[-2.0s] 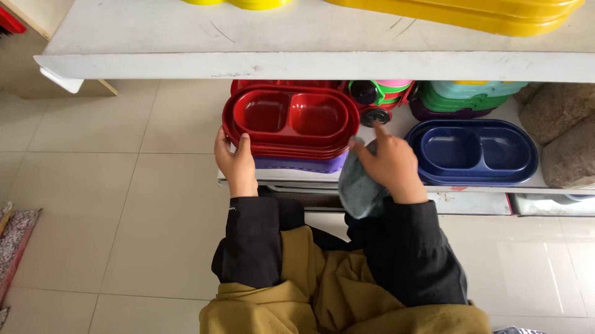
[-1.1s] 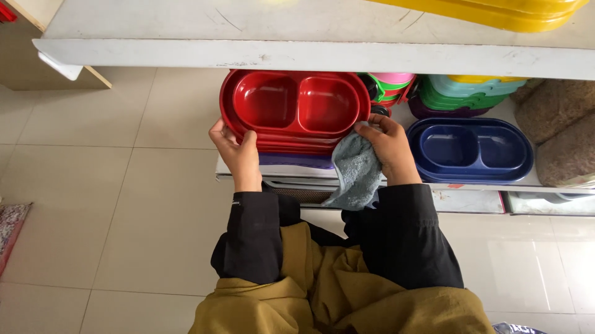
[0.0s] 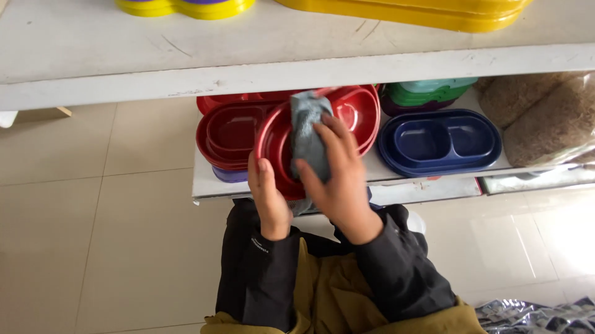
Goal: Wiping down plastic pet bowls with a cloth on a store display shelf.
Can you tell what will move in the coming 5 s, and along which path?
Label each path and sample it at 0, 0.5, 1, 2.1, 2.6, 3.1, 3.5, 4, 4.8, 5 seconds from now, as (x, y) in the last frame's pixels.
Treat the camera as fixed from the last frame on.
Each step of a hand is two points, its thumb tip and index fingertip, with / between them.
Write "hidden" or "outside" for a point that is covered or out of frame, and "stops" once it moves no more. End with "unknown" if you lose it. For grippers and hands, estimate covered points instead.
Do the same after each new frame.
gray-blue cloth: (309, 133) (289, 152) (312, 133) (354, 124) (341, 152) (353, 180) (369, 133) (336, 169) (343, 141) (337, 154)
red double pet bowl: (316, 137) (323, 136) (324, 134) (297, 143) (313, 137) (300, 140) (316, 142) (336, 143) (328, 151) (330, 151)
left hand: (260, 161)/(263, 142) (247, 152)/(259, 126) (257, 152)/(263, 127) (211, 165)/(218, 135) (228, 158)/(235, 128) (228, 165)/(236, 139) (264, 179)/(267, 150) (277, 177)/(287, 154) stops
right hand: (299, 162)/(316, 127) (293, 180)/(286, 145) (315, 160)/(300, 133) (357, 124)/(338, 115) (356, 136)/(374, 107) (375, 166)/(355, 149) (351, 141)/(364, 117) (324, 179)/(309, 174) (357, 150)/(340, 133) (318, 173)/(315, 143)

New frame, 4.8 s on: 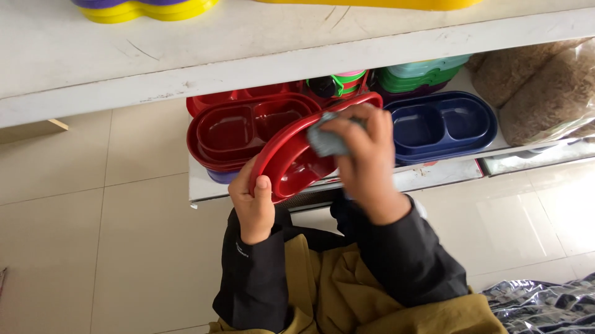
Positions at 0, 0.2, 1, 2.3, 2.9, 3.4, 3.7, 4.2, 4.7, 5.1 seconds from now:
gray-blue cloth: (327, 135) (319, 149) (334, 145) (426, 141) (365, 156) (368, 142) (367, 163) (377, 149) (375, 170) (330, 192)
red double pet bowl: (314, 147) (316, 146) (326, 146) (348, 167) (320, 175) (314, 164) (323, 178) (328, 165) (330, 139) (322, 126)
left hand: (266, 174)/(274, 153) (266, 174)/(276, 152) (267, 182)/(278, 160) (197, 198)/(257, 153) (290, 194)/(299, 172) (236, 195)/(278, 165) (284, 183)/(296, 148) (303, 187)/(292, 177) (255, 180)/(264, 176) (253, 159)/(267, 147)
right hand: (342, 143)/(322, 127) (301, 170)/(298, 140) (295, 173)/(288, 161) (411, 143)/(411, 115) (346, 156)/(343, 130) (357, 139)/(353, 122) (335, 178)/(341, 146) (351, 157)/(360, 122) (407, 110)/(397, 108) (358, 135)/(345, 146)

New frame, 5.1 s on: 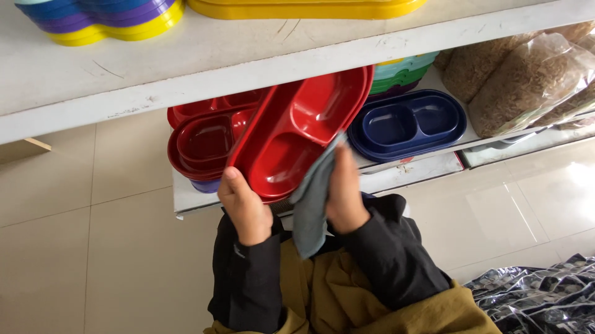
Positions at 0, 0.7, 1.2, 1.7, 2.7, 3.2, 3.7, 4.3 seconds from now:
gray-blue cloth: (313, 195) (328, 168) (355, 142) (309, 166) (411, 128) (346, 161) (339, 141) (358, 158)
red double pet bowl: (299, 130) (314, 180) (314, 174) (304, 176) (349, 179) (307, 188) (286, 177) (281, 174)
left hand: (232, 168)/(246, 155) (284, 191)/(274, 191) (297, 211)/(279, 190) (272, 209)/(262, 188) (257, 195)/(281, 165) (304, 211)/(296, 185) (249, 206)/(242, 187) (192, 205)/(219, 191)
right hand: (336, 137)/(325, 148) (324, 184)/(338, 163) (346, 132)/(345, 128) (301, 176)/(301, 160) (434, 113)/(417, 118) (340, 174)/(353, 143) (335, 138)/(342, 121) (381, 109)/(370, 116)

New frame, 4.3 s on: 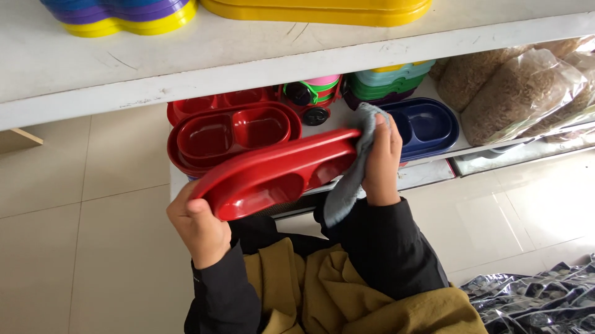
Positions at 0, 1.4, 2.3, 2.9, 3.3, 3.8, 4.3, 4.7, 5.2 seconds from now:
gray-blue cloth: (357, 162) (309, 228) (329, 152) (270, 195) (327, 146) (300, 162) (336, 151) (336, 164) (277, 200)
red double pet bowl: (282, 174) (285, 168) (317, 151) (287, 134) (308, 146) (277, 141) (307, 150) (281, 145) (284, 138)
left hand: (193, 202)/(219, 190) (181, 184)/(242, 159) (251, 169)/(277, 148) (206, 176)/(229, 144) (237, 173)/(268, 149) (192, 175)/(223, 150) (243, 173)/(265, 148) (206, 183)/(224, 152) (209, 174)/(225, 146)
right hand: (381, 115)/(369, 122) (289, 247)/(288, 219) (324, 144)/(334, 136) (278, 219)/(256, 206) (319, 169)/(308, 132) (304, 179)/(294, 160) (334, 146)/(336, 126) (342, 129)/(357, 133) (276, 205)/(283, 180)

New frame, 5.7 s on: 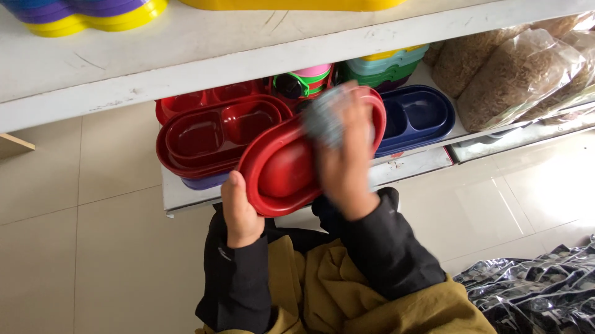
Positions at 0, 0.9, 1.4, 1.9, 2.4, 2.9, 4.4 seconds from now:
gray-blue cloth: (325, 116) (426, 154) (459, 194) (435, 169) (425, 168) (452, 172) (445, 168)
red double pet bowl: (313, 151) (350, 145) (414, 156) (416, 119) (406, 115) (404, 116) (404, 119)
left hand: (234, 168)/(264, 152) (311, 200)/(317, 175) (377, 212)/(390, 184) (371, 158)/(390, 138) (356, 149)/(375, 128) (356, 149)/(373, 132) (364, 163)/(369, 152)
right hand: (325, 127)/(342, 96) (412, 157)/(442, 98) (436, 195)/(436, 170) (431, 157)/(432, 142) (419, 156)/(417, 137) (445, 164)/(469, 117) (436, 152)/(448, 129)

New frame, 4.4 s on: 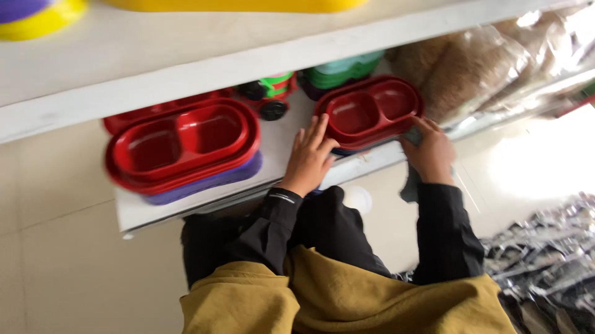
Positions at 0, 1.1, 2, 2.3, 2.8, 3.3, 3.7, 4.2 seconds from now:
gray-blue cloth: (411, 158) (271, 169) (267, 159) (269, 160) (264, 160) (300, 149) (281, 154) (258, 144)
red double pet bowl: (181, 143) (179, 131) (176, 131) (176, 131) (170, 127) (206, 132) (208, 132) (223, 131)
left hand: (332, 159)/(336, 147) (126, 174)/(106, 167) (129, 180)/(112, 174) (128, 183)/(111, 174) (129, 180)/(107, 176) (102, 166)/(134, 152) (120, 160)/(138, 139) (129, 164)/(149, 144)
right hand: (401, 142)/(412, 118) (236, 129)/(249, 114) (243, 119)/(254, 120) (245, 123)/(253, 122) (237, 118)/(249, 113) (290, 107)/(292, 91) (283, 120)/(298, 100) (258, 150)/(246, 125)

